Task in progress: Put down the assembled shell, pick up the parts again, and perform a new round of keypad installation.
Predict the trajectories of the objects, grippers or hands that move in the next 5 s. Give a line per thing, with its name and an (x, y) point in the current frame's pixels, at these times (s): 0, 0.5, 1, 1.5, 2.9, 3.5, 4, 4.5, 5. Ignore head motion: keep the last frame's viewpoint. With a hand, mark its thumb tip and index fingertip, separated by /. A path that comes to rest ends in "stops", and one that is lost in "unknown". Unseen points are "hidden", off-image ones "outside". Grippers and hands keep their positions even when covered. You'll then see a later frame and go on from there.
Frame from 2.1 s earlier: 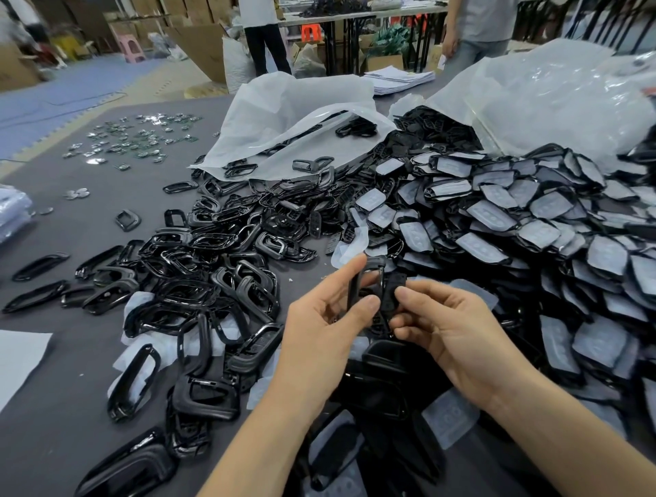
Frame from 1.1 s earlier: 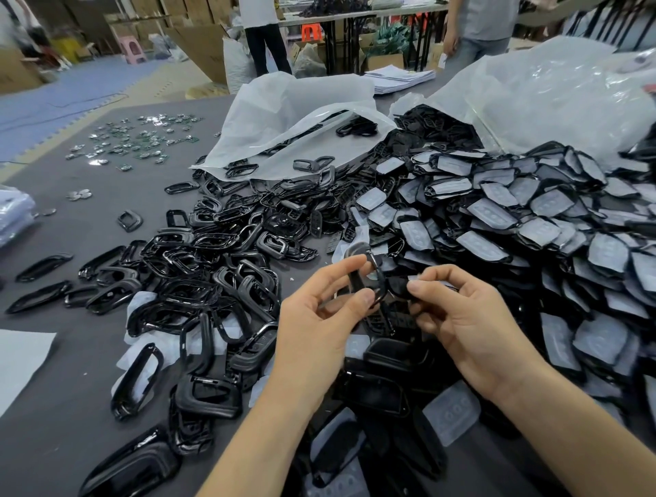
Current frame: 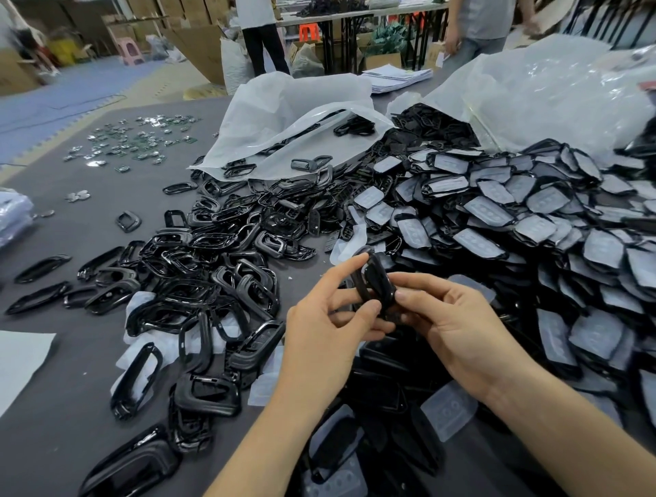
black plastic key shell frame: (372, 280) (376, 283) (383, 287) (382, 294) (391, 281) (389, 299) stops
black button insert: (381, 282) (382, 284) (386, 286) (386, 292) (393, 283) (390, 300) stops
left hand: (378, 305)/(374, 255) (381, 309)/(385, 257) (376, 292)/(387, 285) (372, 293)/(377, 279) (375, 299)/(385, 279) (354, 296)/(383, 284) (366, 297)/(379, 270) (367, 295)/(375, 266) (372, 297)/(378, 266)
right hand: (393, 295)/(380, 281) (397, 295)/(386, 278) (390, 311)/(383, 298) (381, 317)/(372, 303) (398, 297)/(385, 285) (387, 296)/(392, 295) (386, 301)/(392, 273) (392, 299)/(388, 289) (390, 299)/(389, 291)

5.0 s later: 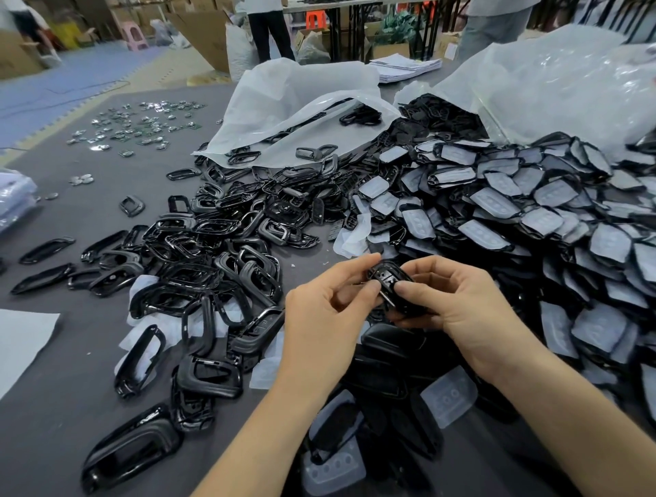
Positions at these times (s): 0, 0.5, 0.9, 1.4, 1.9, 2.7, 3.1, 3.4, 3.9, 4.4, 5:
black plastic key shell frame: (395, 287) (396, 292) (368, 284) (277, 269) (298, 270) (344, 271) (349, 271) (357, 272) (381, 279) (386, 282) (392, 294)
black button insert: (395, 286) (396, 292) (369, 284) (279, 269) (300, 270) (345, 270) (349, 270) (358, 271) hidden hidden hidden
translucent gray keypad: hidden hidden hidden hidden (358, 238) (430, 228) (425, 254) (395, 285) (390, 287) (393, 287) (397, 301)
left hand: (375, 284)/(382, 254) (378, 301)/(388, 284) (357, 280)/(360, 270) (264, 256)/(278, 243) (284, 257)/(300, 246) (346, 280)/(366, 262) (352, 277)/(368, 258) (355, 279)/(376, 256) (377, 301)/(393, 253) (375, 302)/(397, 256) (379, 308)/(413, 271)
right hand: (393, 287)/(392, 279) (387, 296)/(391, 279) (381, 278)/(378, 275) (328, 219)/(333, 222) (376, 224)/(356, 218) (441, 248)/(447, 233) (440, 245)/(444, 237) (401, 279)/(403, 265) (393, 272)/(399, 269) (393, 272)/(417, 265) (395, 286)/(399, 276)

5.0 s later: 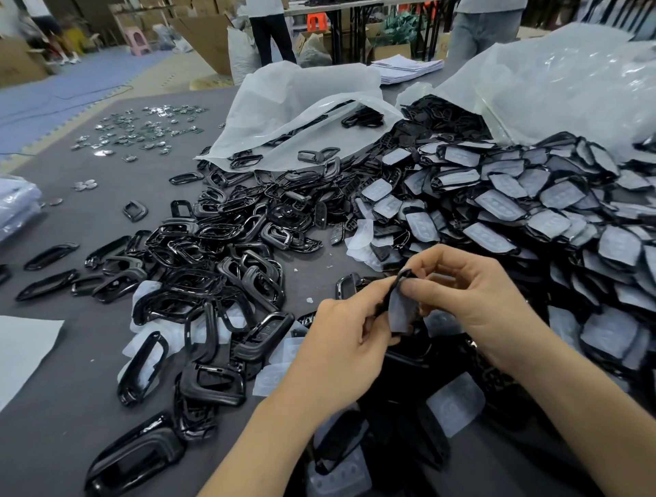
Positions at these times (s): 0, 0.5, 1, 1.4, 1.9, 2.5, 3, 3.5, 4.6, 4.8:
black plastic key shell frame: (397, 299) (407, 303) (405, 307) (405, 306) (398, 292) (406, 291) (391, 277) (396, 278) (385, 280) (384, 279)
translucent gray keypad: (402, 306) (410, 310) (407, 308) (407, 307) (400, 293) (407, 288) hidden hidden hidden hidden
left hand: (383, 314)/(417, 276) (405, 305)/(429, 284) (394, 302)/(420, 291) (395, 287)/(420, 308) (387, 287)/(404, 278) (413, 303)/(415, 257) (382, 287)/(403, 270) (387, 281)/(409, 264) (375, 287)/(382, 277) (376, 285)/(381, 274)
right hand: (399, 292)/(403, 281) (401, 285)/(406, 284) (401, 283)/(408, 285) (403, 280)/(400, 283) (409, 272)/(407, 275) (413, 271)/(418, 272) (423, 271)/(400, 262) (425, 268)/(424, 276) (410, 272)/(401, 275) (410, 271)/(410, 274)

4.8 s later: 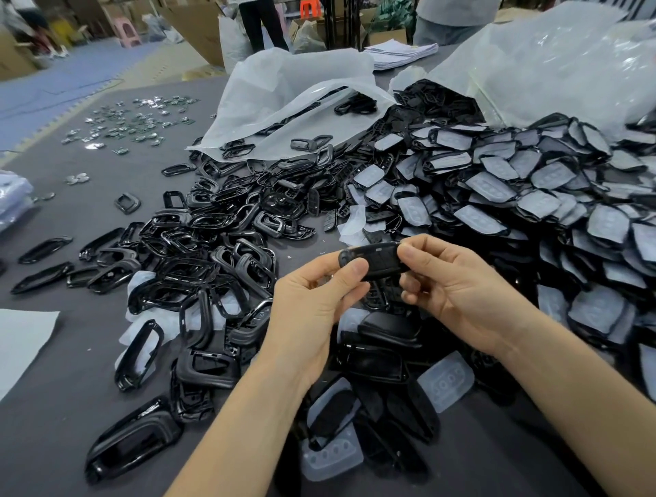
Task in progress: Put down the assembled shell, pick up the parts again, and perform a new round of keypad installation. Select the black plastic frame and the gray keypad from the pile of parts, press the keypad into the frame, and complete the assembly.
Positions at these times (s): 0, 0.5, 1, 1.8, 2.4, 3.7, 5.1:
black plastic key shell frame: (373, 261) (394, 263) (388, 265) (386, 279) (410, 253) hidden hidden
translucent gray keypad: hidden (395, 262) (388, 265) (387, 279) (411, 252) hidden hidden
black plastic key shell frame: hidden hidden hidden hidden hidden (339, 285) (346, 237)
black button insert: hidden hidden hidden hidden hidden (315, 290) (329, 254)
left hand: (365, 267)/(370, 256) (360, 274)/(390, 258) (378, 268)/(382, 251) (370, 274)/(385, 270) (360, 269)/(386, 261) (330, 293)/(322, 284) (327, 249)/(317, 222)
right hand: (399, 252)/(399, 256) (415, 249)/(409, 236) (399, 247)/(403, 233) (393, 258)/(392, 266) (421, 227)/(422, 241) (340, 289)/(328, 261) (361, 237)/(357, 233)

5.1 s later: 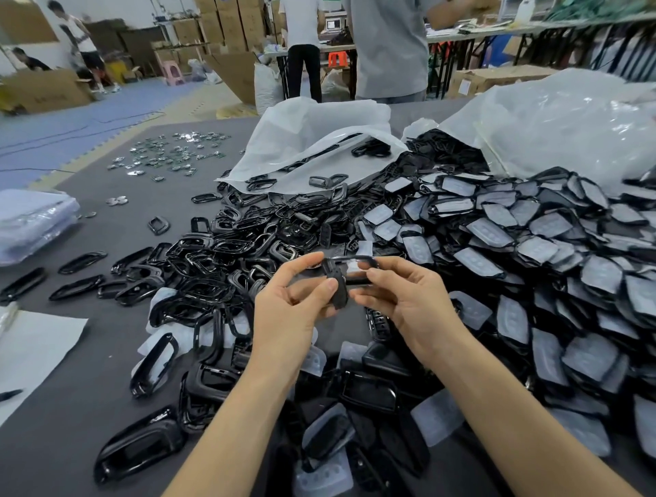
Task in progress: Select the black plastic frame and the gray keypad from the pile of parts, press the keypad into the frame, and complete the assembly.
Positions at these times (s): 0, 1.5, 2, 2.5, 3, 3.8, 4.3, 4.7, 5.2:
black plastic key shell frame: (352, 270) (340, 284) (348, 289) (347, 289) (342, 289) (350, 279) (346, 267) (349, 273) (356, 277)
black button insert: (335, 284) (336, 273) (355, 276) (363, 258) (370, 257) (370, 258) (358, 261) (352, 271) (359, 275)
left hand: (333, 279)/(326, 254) (337, 280)/(327, 262) (351, 284)/(349, 262) (340, 280)/(334, 253) (322, 272)/(317, 271) (332, 278)/(333, 267) (336, 279)/(340, 263) (348, 288)/(354, 276) (356, 289)/(360, 296)
right hand: (365, 271)/(361, 267) (355, 281)/(338, 284) (357, 282)/(351, 279) (365, 270)/(362, 269) (375, 262)/(364, 269) (371, 268)/(371, 265) (359, 279)/(357, 274) (359, 276)/(349, 278) (370, 266)/(365, 270)

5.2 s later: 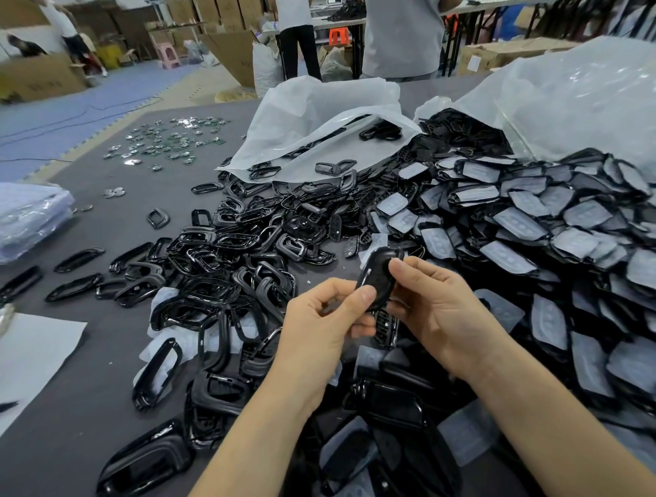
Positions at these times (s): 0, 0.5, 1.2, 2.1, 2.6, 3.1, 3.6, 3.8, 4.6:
black plastic key shell frame: (376, 279) (376, 277) (387, 272) (359, 290) (326, 282) (344, 293) (362, 300) (368, 299) (378, 299)
black button insert: (379, 277) (378, 276) (388, 272) (360, 289) (327, 281) (345, 292) (363, 299) (369, 298) hidden
translucent gray keypad: hidden hidden hidden hidden (375, 263) (399, 285) (409, 291) (407, 295) (397, 308)
left hand: (377, 293)/(381, 300) (377, 294)/(385, 290) (382, 292)/(391, 284) (351, 294)/(367, 261) (323, 274)/(321, 227) (344, 285)/(346, 240) (360, 298)/(371, 274) (363, 300)/(376, 274) (373, 307)/(388, 275)
right hand: (392, 266)/(385, 271) (389, 269)/(386, 269) (400, 262)/(382, 257) (383, 268)/(380, 256) (384, 238)/(372, 243) (416, 276)/(417, 268) (418, 278)/(407, 278) (414, 285)/(405, 283) (396, 296)/(397, 294)

